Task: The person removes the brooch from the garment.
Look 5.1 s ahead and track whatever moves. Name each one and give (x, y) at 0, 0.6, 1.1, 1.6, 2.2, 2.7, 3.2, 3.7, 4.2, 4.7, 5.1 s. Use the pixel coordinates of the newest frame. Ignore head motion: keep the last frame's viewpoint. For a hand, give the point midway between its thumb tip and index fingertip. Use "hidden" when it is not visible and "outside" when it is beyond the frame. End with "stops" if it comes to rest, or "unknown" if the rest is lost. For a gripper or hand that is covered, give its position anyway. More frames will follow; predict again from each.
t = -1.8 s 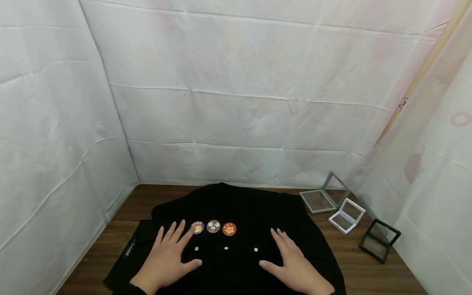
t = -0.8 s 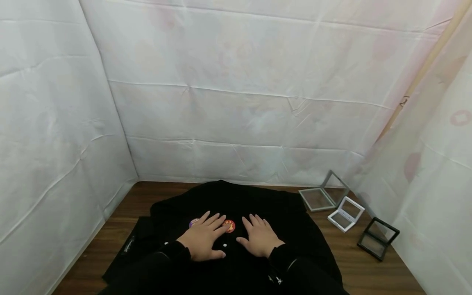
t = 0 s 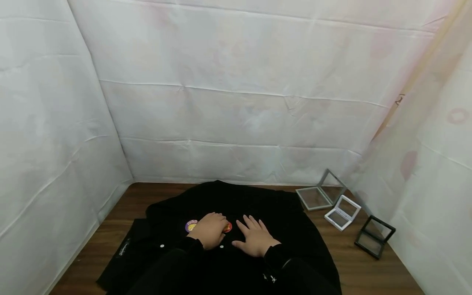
red round badge with yellow star: (227, 227) (228, 223) stops
left hand: (225, 232) (227, 226) (221, 216) (220, 220) (222, 230) stops

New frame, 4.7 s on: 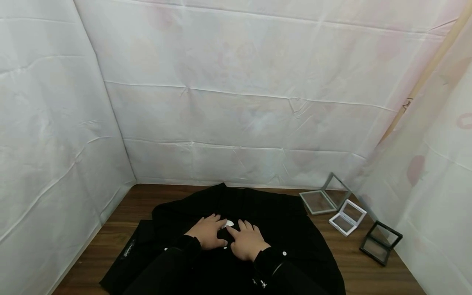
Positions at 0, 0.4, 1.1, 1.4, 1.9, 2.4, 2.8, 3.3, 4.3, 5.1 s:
red round badge with yellow star: (229, 225) (229, 224) (229, 224) (229, 224) (228, 224) (227, 225) (228, 223) (228, 223) (221, 223) (225, 214)

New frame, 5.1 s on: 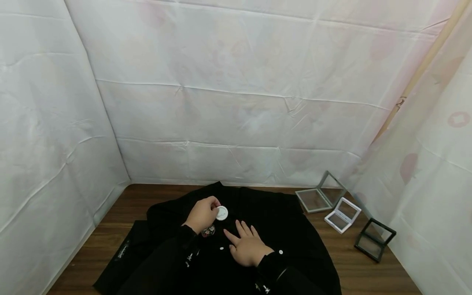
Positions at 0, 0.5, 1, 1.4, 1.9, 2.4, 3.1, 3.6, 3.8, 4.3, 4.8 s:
red round badge with yellow star: (221, 213) (222, 216) (222, 219) (226, 225) (231, 228) (230, 227) (238, 233) (241, 236) stops
left hand: (217, 210) (217, 214) (215, 220) (219, 227) (225, 233) (224, 232) (230, 238) (233, 240) stops
right hand: (224, 242) (226, 247) (227, 250) (229, 249) (232, 246) (239, 234) (242, 235) (242, 240) stops

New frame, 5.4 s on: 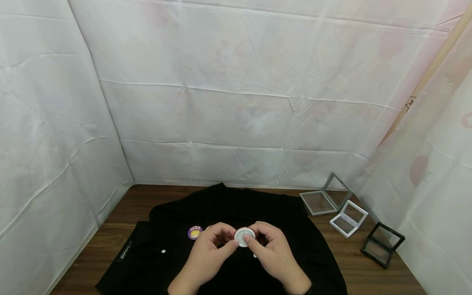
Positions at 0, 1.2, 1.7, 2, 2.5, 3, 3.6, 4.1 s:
red round badge with yellow star: (245, 237) (243, 236) (243, 237) (243, 237) (242, 238) (240, 240) (244, 251) (244, 254)
left hand: (237, 241) (235, 240) (235, 240) (235, 240) (235, 240) (234, 242) (237, 250) (237, 253)
right hand: (243, 239) (241, 240) (240, 241) (240, 240) (240, 241) (241, 241) (241, 251) (243, 257)

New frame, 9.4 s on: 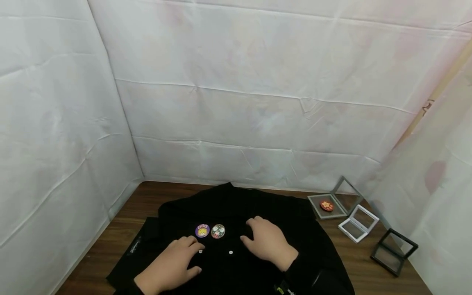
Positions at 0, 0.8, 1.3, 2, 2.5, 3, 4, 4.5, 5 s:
white and multicolored round badge: (218, 231) (218, 231) (218, 231) (218, 231) (217, 232) (218, 228) (221, 219) (220, 222) (219, 222)
left hand: (201, 265) (208, 236) (213, 239) unknown
right hand: (244, 234) (227, 234) (222, 240) (220, 241) (219, 235) (220, 231) (220, 222) (220, 229) (221, 230)

